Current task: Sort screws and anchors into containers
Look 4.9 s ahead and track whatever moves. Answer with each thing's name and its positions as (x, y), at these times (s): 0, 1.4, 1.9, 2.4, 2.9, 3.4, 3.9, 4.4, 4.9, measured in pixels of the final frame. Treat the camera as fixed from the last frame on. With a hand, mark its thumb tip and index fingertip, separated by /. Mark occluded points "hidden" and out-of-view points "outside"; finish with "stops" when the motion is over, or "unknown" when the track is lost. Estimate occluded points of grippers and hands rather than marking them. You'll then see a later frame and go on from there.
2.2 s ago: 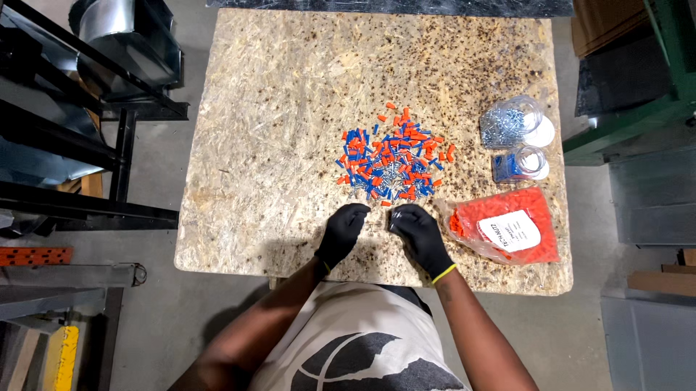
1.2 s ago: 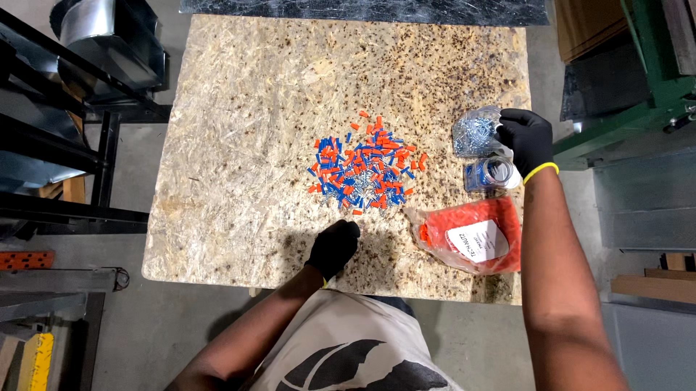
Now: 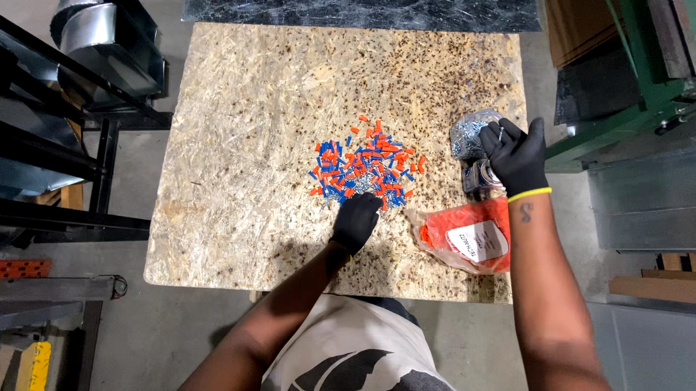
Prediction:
plastic bag of orange anchors: (465, 237) (465, 237) (465, 237) (476, 233) (477, 236) (482, 238) (476, 237) stops
left hand: (377, 214)/(381, 203) (371, 212)/(376, 202) (388, 213)/(391, 198) (385, 209)/(388, 197) (384, 199)/(387, 194) (429, 227)/(432, 223) (374, 220)/(380, 213) (353, 223)/(351, 218) (355, 200)/(350, 190)
right hand: (540, 121)/(501, 119) (433, 253)/(426, 244) (439, 245)/(436, 232) (454, 246)/(466, 228) (472, 239)/(472, 244) (475, 240)/(473, 244) (474, 243)/(471, 241) (412, 221)/(407, 212) (383, 213)/(368, 206)

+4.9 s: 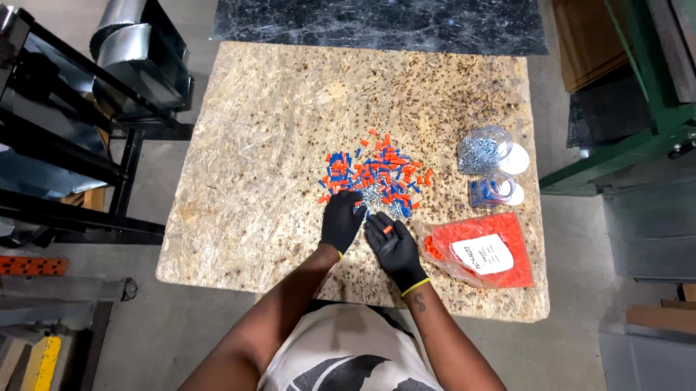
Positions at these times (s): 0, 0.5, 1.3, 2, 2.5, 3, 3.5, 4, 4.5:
handful of orange anchors: (387, 230) (388, 238) (381, 254) (384, 263) (389, 256) (441, 243) hidden hidden hidden
orange anchor: hidden hidden hidden hidden (337, 218) (337, 218) (337, 218) (340, 227) (393, 252)
left hand: (366, 204)/(362, 194) (358, 196)/(362, 182) (360, 228)/(364, 216) (360, 222)/(364, 219) (383, 246)/(390, 243) (386, 245)/(394, 242) (346, 233)/(352, 226) (345, 227)/(346, 220) (396, 252)/(398, 241)
right hand: (394, 220)/(379, 212) (397, 228)/(381, 221) (389, 239)/(375, 233) (397, 249)/(378, 242) (400, 246)/(385, 238) (449, 243)/(441, 238) (454, 245)/(446, 234) (448, 240)/(445, 234) (390, 252)/(391, 239)

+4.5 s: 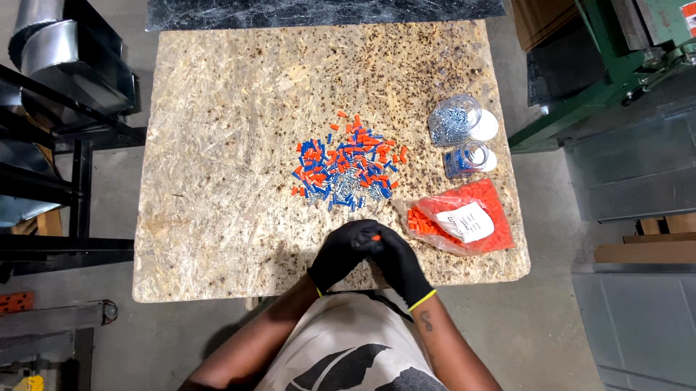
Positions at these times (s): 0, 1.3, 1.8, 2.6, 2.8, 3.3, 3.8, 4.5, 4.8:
handful of blue anchors: hidden (365, 233) (362, 237) (360, 235) (362, 237) (372, 242) (372, 241) (374, 231) (415, 226)
left hand: (379, 238)/(380, 226) (338, 214)/(334, 201) (331, 209)/(335, 199) (334, 202)/(334, 203) (356, 223)/(358, 223) (357, 207)/(358, 195) (350, 200)/(351, 194) (365, 211)/(379, 207) (357, 204)/(365, 202)
right hand: (373, 238)/(372, 225) (370, 222)/(356, 218) (366, 225)/(353, 221) (364, 223)/(351, 221) (365, 224)/(352, 221) (377, 228)/(363, 225) (376, 228)/(362, 224) (381, 220)/(368, 215) (420, 216)/(410, 210)

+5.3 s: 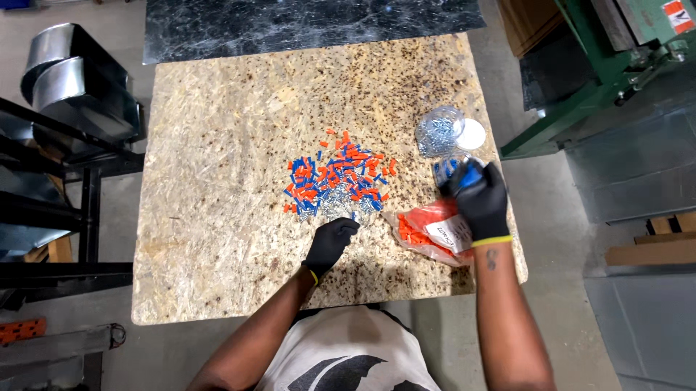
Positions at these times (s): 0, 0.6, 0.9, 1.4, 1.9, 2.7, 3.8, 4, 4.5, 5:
handful of blue anchors: hidden hidden hidden hidden hidden hidden (382, 256) (385, 252) (384, 253) (375, 243)
left hand: (349, 228)/(358, 227) (340, 229)/(349, 227) (330, 229)/(331, 220) (357, 221)/(357, 210) (350, 220)/(354, 208) (333, 217)/(340, 207) (365, 236)/(365, 233) (378, 234)/(375, 226) (367, 199)/(369, 197) (361, 208)/(363, 199)
right hand: (486, 163)/(473, 162) (509, 137)/(481, 136) (511, 137)/(483, 135) (374, 207)/(373, 199) (370, 205)/(371, 201) (374, 200)/(373, 198) (383, 238)/(376, 244) (393, 235)/(382, 233) (386, 238)/(375, 236) (383, 232)/(370, 226)

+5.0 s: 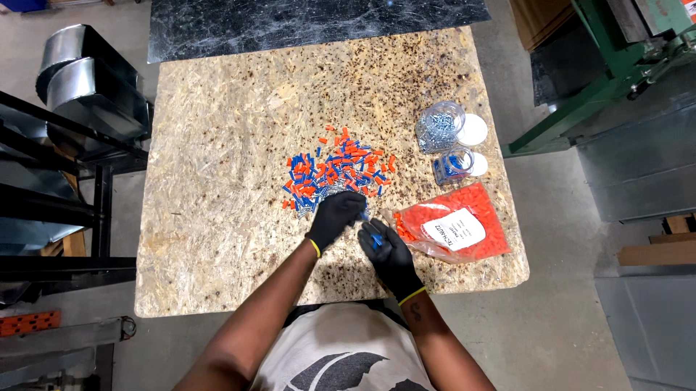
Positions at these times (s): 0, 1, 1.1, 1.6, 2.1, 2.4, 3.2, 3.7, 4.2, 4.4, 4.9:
handful of blue anchors: (376, 240) (381, 243) (381, 243) (386, 244) (387, 251) (382, 240) (375, 235) (466, 172) hidden hidden hidden
left hand: (361, 204)/(363, 195) (382, 228)/(379, 213) (385, 227)/(380, 214) (383, 195)/(388, 189) (385, 188)/(388, 180) (375, 203)/(377, 196) (364, 217)/(374, 211) (350, 211)/(358, 201) (358, 223)/(362, 213) (359, 222)/(365, 214) (396, 222)/(400, 219)
right hand: (385, 229)/(371, 222) (390, 229)/(377, 220) (390, 228)/(377, 218) (393, 233)/(384, 224) (391, 238)/(382, 228) (391, 228)/(380, 218) (386, 220)/(373, 214) (481, 155)/(471, 154) (503, 129)/(473, 132) (500, 134)/(479, 134) (433, 226)/(435, 223)

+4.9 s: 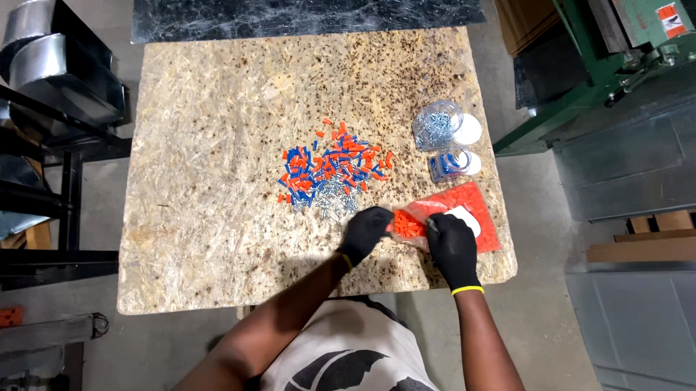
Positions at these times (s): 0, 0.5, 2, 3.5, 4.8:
left hand: (392, 219)/(395, 216) (361, 211)/(366, 202) (306, 219)/(307, 202) (302, 214)/(306, 202) (303, 214)/(307, 204)
right hand: (427, 224)/(429, 221) (431, 224)/(429, 215) (344, 222)/(348, 200) (322, 206)/(320, 197) (328, 198)/(327, 189)

